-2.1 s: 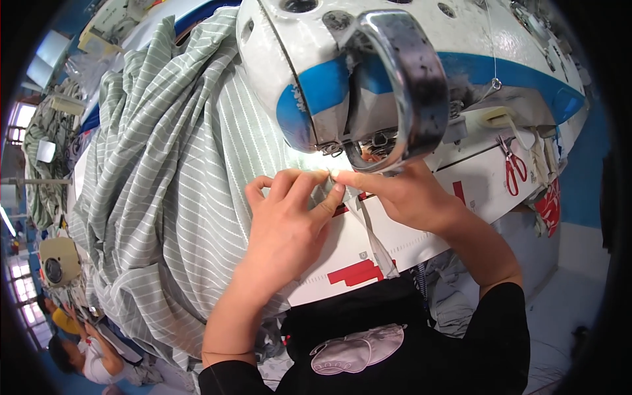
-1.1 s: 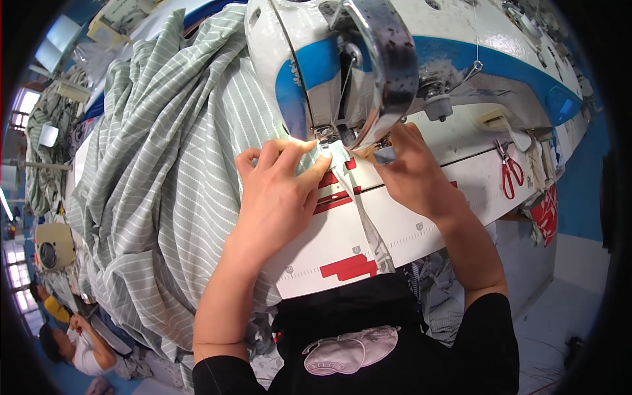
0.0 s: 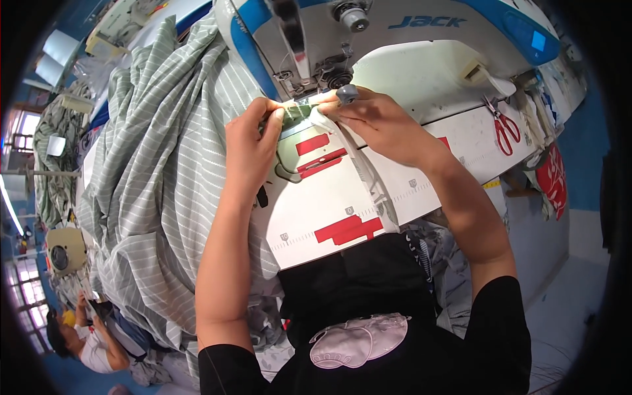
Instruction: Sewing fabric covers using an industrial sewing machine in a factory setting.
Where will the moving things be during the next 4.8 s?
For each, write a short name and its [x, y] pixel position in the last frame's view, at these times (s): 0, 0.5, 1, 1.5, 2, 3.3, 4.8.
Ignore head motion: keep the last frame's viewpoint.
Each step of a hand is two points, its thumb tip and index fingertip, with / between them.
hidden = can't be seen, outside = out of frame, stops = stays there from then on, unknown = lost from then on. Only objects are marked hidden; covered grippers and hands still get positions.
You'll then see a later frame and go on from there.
gray-green striped fabric cover: [158, 183] [161, 178] [157, 180] [181, 181] [162, 202] [165, 184] [160, 193]
long pale fabric trim strip: [371, 183] [374, 185] [374, 185] [374, 185] [374, 185] [374, 185] [320, 222]
left hand: [280, 118]/[281, 115] [284, 139]/[299, 126] [278, 117]/[279, 101] [172, 160]/[157, 141] [250, 206]/[245, 175] [299, 147]/[298, 143] [278, 169]/[267, 180]
right hand: [338, 118]/[320, 110] [354, 111]/[347, 94] [409, 268]/[385, 256] unknown

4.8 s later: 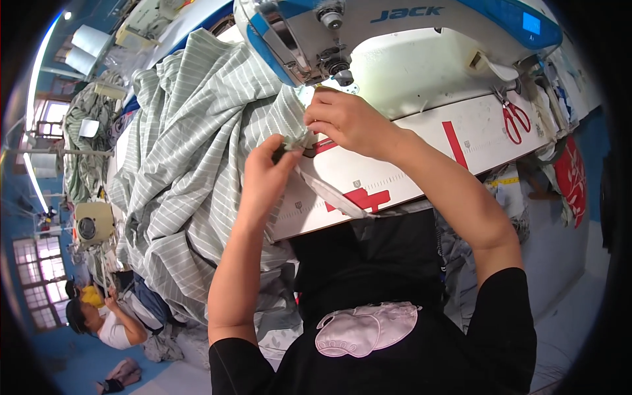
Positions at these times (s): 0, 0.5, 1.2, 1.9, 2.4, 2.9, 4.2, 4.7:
gray-green striped fabric cover: [193, 163] [192, 163] [189, 173] [186, 172] [192, 159] [206, 151] [204, 131] [204, 135]
long pale fabric trim strip: [336, 197] [334, 198] [333, 199] [346, 216] [365, 200] [416, 177] [416, 177] [388, 202]
left hand: [300, 146]/[289, 157] [287, 145]/[290, 157] [293, 153]/[298, 160] [296, 141]/[302, 134] [299, 102]/[298, 86] [323, 109]/[317, 90] [315, 156]/[329, 125] [318, 145]/[317, 132]
right hand: [314, 128]/[313, 123] [322, 115]/[319, 114] [319, 131]/[328, 134] [406, 108]/[394, 98] [360, 163]/[334, 156] [380, 86]/[368, 83] [349, 91]/[342, 78] [365, 161]/[351, 152]

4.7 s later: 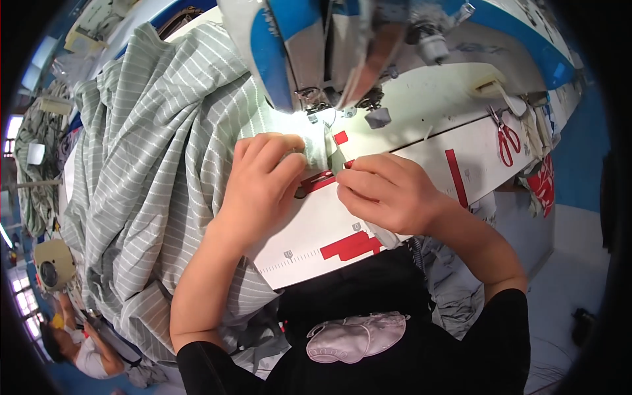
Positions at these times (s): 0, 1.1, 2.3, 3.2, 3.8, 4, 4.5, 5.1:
gray-green striped fabric cover: [158, 173] [154, 173] [159, 164] [157, 165] [154, 174] [155, 170] [160, 169] [156, 194]
long pale fabric trim strip: [383, 235] [369, 226] [363, 216] [364, 209] [364, 209] [366, 212] [368, 210] [379, 198]
left hand: [302, 176]/[301, 161] [307, 194]/[326, 161] [304, 184]/[322, 153] [304, 175]/[320, 143] [304, 172]/[319, 147] [299, 173]/[318, 146] [297, 164]/[311, 140] [281, 125]/[277, 125]
right hand: [360, 194]/[347, 188] [366, 187]/[346, 179] [357, 148]/[330, 141] [350, 154]/[343, 150] [361, 144]/[327, 141] [355, 144]/[337, 143] [353, 156]/[342, 151] [352, 142]/[337, 136]

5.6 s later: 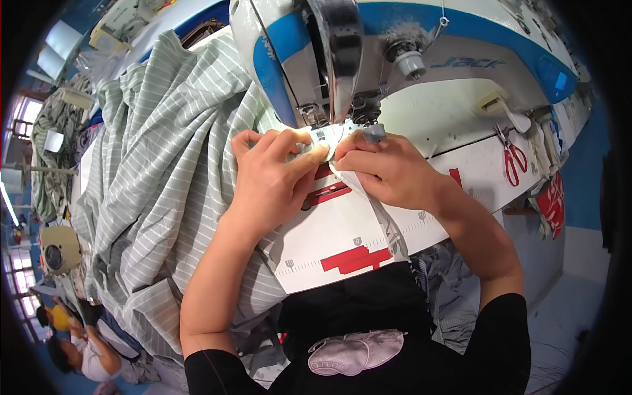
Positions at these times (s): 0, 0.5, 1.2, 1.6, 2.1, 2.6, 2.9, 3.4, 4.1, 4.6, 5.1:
gray-green striped fabric cover: [168, 183] [170, 179] [148, 194] [143, 203] [193, 217] [215, 299] [235, 300] [231, 291] [227, 260] [227, 252] [229, 248]
long pale fabric trim strip: [383, 219] [387, 220] [385, 212] [385, 212] [385, 212] [385, 212] [385, 212] [405, 225] [408, 206] [408, 207] [399, 216]
left hand: [307, 168]/[323, 152] [308, 169]/[324, 152] [308, 168]/[325, 149] [301, 165]/[314, 147] [162, 185]/[150, 161] [192, 251]/[179, 229] [214, 281]/[199, 256] [326, 243]/[336, 212] [340, 177]/[331, 180] [324, 177]/[326, 168] [315, 176]/[317, 165]

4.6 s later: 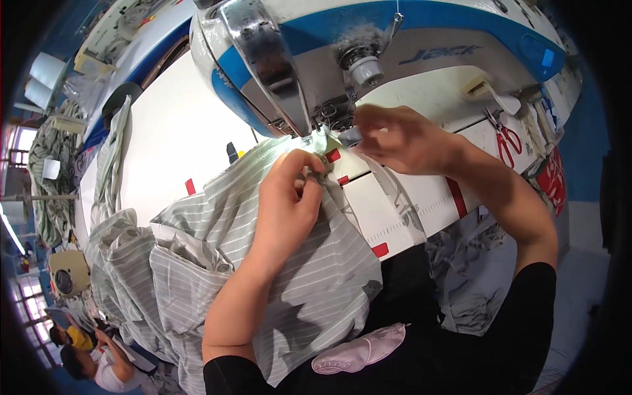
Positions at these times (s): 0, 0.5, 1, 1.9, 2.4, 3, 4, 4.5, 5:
long pale fabric trim strip: [400, 202] [392, 212] [398, 207] [398, 212] [383, 218] [376, 222] [389, 231] [395, 232] [395, 232]
left hand: [315, 180]/[315, 171] [305, 180]/[306, 169] [320, 177]/[307, 169] [332, 184]/[307, 165] [327, 186]/[307, 167] [323, 187]/[302, 166] [301, 173]/[310, 162] [305, 181]/[320, 163] [300, 184]/[320, 158]
right hand: [362, 155]/[354, 153] [353, 164]/[345, 161] [344, 159]/[357, 143] [354, 163]/[345, 163] [343, 175]/[340, 173] [340, 180]/[333, 174] [350, 189]/[346, 185] [359, 154]/[359, 150] [354, 135]/[353, 129]

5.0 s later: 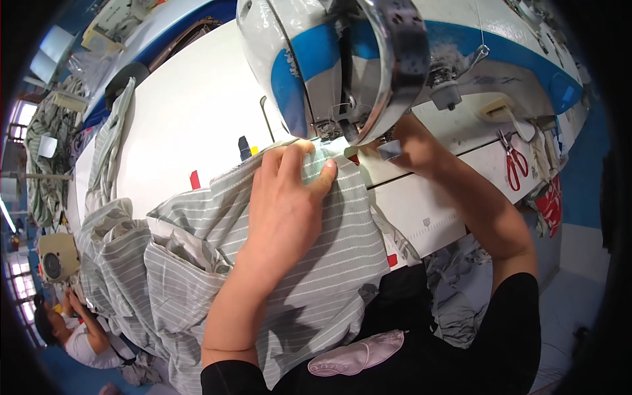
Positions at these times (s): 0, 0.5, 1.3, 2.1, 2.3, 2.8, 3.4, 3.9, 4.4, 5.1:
gray-green striped fabric cover: [227, 257] [225, 258] [224, 249] [221, 253] [221, 258] [251, 271] [234, 346] [221, 284] [248, 343] [253, 333]
long pale fabric trim strip: [399, 240] [399, 240] [399, 240] [399, 240] [399, 240] [399, 240] [298, 382] [284, 353] [338, 346] [235, 365]
left hand: [313, 189]/[337, 164] [318, 189]/[336, 162] [318, 199]/[332, 165] [317, 188]/[332, 154] [319, 185]/[334, 153] [243, 259]/[230, 227] [288, 329]/[314, 311] [281, 353]/[287, 345] [350, 355]/[343, 344] [229, 357]/[224, 352]
right hand: [372, 143]/[372, 137] [369, 129]/[353, 122] [375, 165]/[362, 161] [386, 147]/[378, 146] [389, 141]/[383, 138] [438, 252]/[433, 245] outside [351, 263]/[346, 248] [350, 348]/[346, 334] [376, 335]/[371, 333]

